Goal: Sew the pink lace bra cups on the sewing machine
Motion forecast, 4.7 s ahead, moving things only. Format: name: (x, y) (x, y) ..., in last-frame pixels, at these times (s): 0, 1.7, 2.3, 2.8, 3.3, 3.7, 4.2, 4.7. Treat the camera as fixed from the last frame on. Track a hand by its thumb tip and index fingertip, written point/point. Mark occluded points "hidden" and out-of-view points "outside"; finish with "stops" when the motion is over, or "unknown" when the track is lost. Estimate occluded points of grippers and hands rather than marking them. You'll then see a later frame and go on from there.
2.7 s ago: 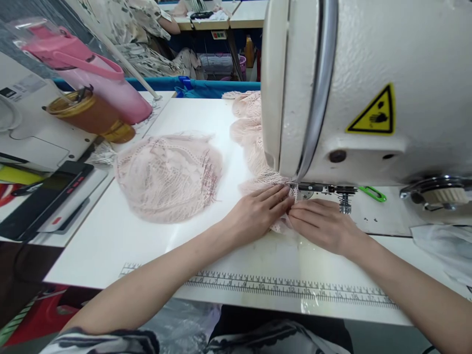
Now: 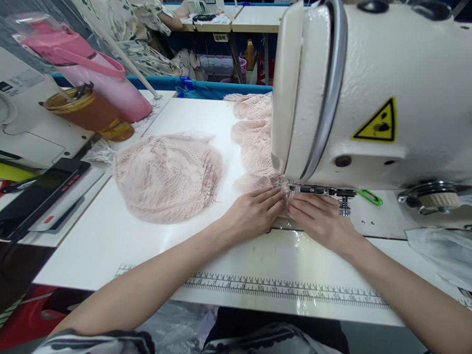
left hand: (281, 211)/(285, 204) (285, 217)/(289, 199) (284, 210)/(288, 195) (284, 214)/(288, 206) (278, 209)/(284, 201) (272, 206)/(272, 216) (280, 214)/(275, 219) (278, 224)/(291, 201)
right hand: (301, 210)/(289, 209) (303, 206)/(297, 204) (302, 201)/(296, 200) (305, 206)/(294, 202) unknown

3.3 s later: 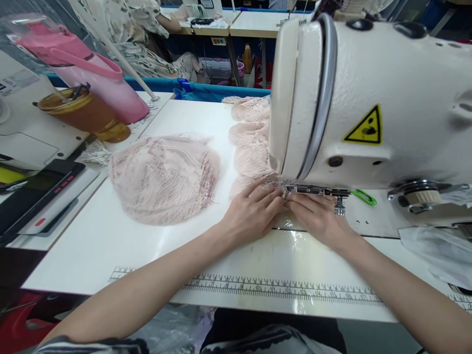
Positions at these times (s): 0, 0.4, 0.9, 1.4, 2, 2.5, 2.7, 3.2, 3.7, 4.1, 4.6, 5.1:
pink lace bra cup: (260, 189) (265, 197) (262, 198) (263, 195) (265, 195) (265, 194) (264, 194) (262, 192) (262, 191) (260, 189) (258, 185) (257, 183)
left hand: (275, 210)/(282, 202) (270, 207)/(269, 216) (278, 215)/(273, 220) (276, 225)/(288, 202) (270, 220)/(289, 201) (277, 225)/(289, 198) (278, 224)/(289, 198) (277, 222)/(290, 199) (281, 223)/(292, 205) (280, 215)/(282, 211) (277, 208)/(279, 202) (275, 209)/(284, 198)

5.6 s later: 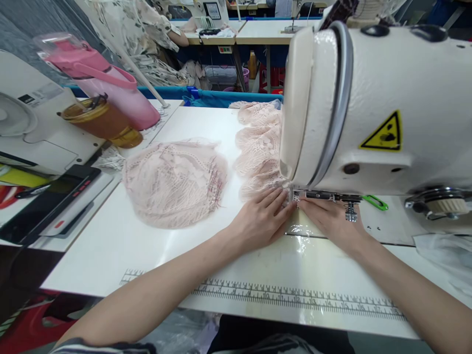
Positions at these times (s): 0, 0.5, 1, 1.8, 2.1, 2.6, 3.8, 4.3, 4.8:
pink lace bra cup: (175, 184) (175, 184) (175, 184) (175, 184) (175, 184) (175, 184) (181, 188) (129, 167) (251, 262)
left hand: (289, 219)/(294, 203) (287, 216)/(294, 204) (287, 215)/(293, 200) (289, 214)/(291, 198) (288, 214)/(291, 195) (242, 180)/(239, 181) (178, 191)/(178, 197) (5, 130)/(40, 140) (253, 198)/(253, 204)
right hand: (306, 206)/(298, 204) (306, 206)/(299, 201) (302, 215)/(296, 207) (302, 213)/(294, 200) (316, 200)/(307, 201) (314, 195)/(311, 196) unknown

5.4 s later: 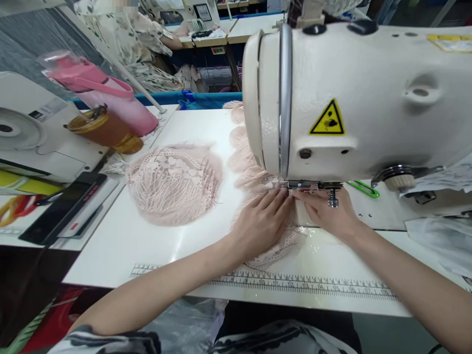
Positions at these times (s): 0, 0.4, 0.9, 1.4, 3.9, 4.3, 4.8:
pink lace bra cup: (270, 228) (268, 226) (267, 225) (265, 225) (259, 206) (264, 204) (265, 202)
left hand: (286, 216)/(294, 198) (285, 212)/(290, 194) (284, 211)/(290, 195) (285, 209)/(291, 193) (276, 221)/(281, 215) (281, 221)/(284, 214) (283, 220)/(286, 214)
right hand: (304, 197)/(296, 196) (301, 196)/(289, 192) (297, 198)/(286, 192) (306, 196)/(295, 193) (299, 216)/(288, 220) (299, 211)/(289, 214) (298, 208)/(292, 210)

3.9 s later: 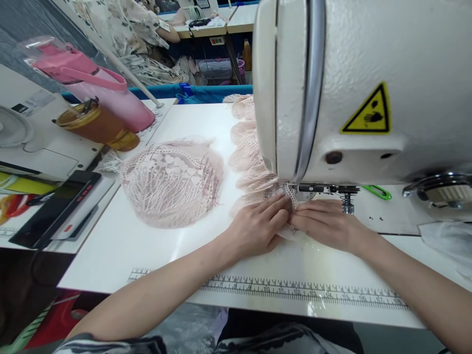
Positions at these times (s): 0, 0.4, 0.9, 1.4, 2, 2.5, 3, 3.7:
pink lace bra cup: (264, 209) (270, 208) (271, 205) (265, 202) (265, 200) (264, 197) stops
left hand: (281, 224)/(286, 217) (287, 224)/(289, 216) (290, 223)/(292, 216) (280, 219)/(283, 213) (275, 213)/(286, 200) (283, 215)/(291, 198) (285, 215)/(294, 199) (287, 215)/(290, 210)
right hand: (305, 219)/(294, 223) (306, 215)/(296, 218) (305, 211)/(298, 213) (301, 218)/(289, 220) (300, 214)/(291, 216) (303, 208)/(292, 207) (305, 204)/(298, 202) (305, 205)/(295, 201)

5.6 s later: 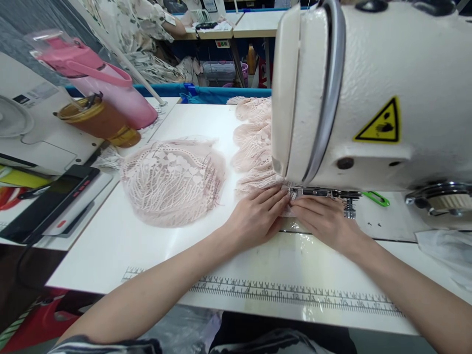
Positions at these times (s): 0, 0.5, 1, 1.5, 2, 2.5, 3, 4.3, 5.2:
left hand: (284, 215)/(292, 200) (288, 214)/(292, 199) (291, 214)/(294, 199) (285, 214)/(289, 211) (280, 211)/(278, 211) (287, 217)/(294, 205) (285, 219)/(295, 203) (290, 215)/(294, 201) (282, 216)/(291, 204)

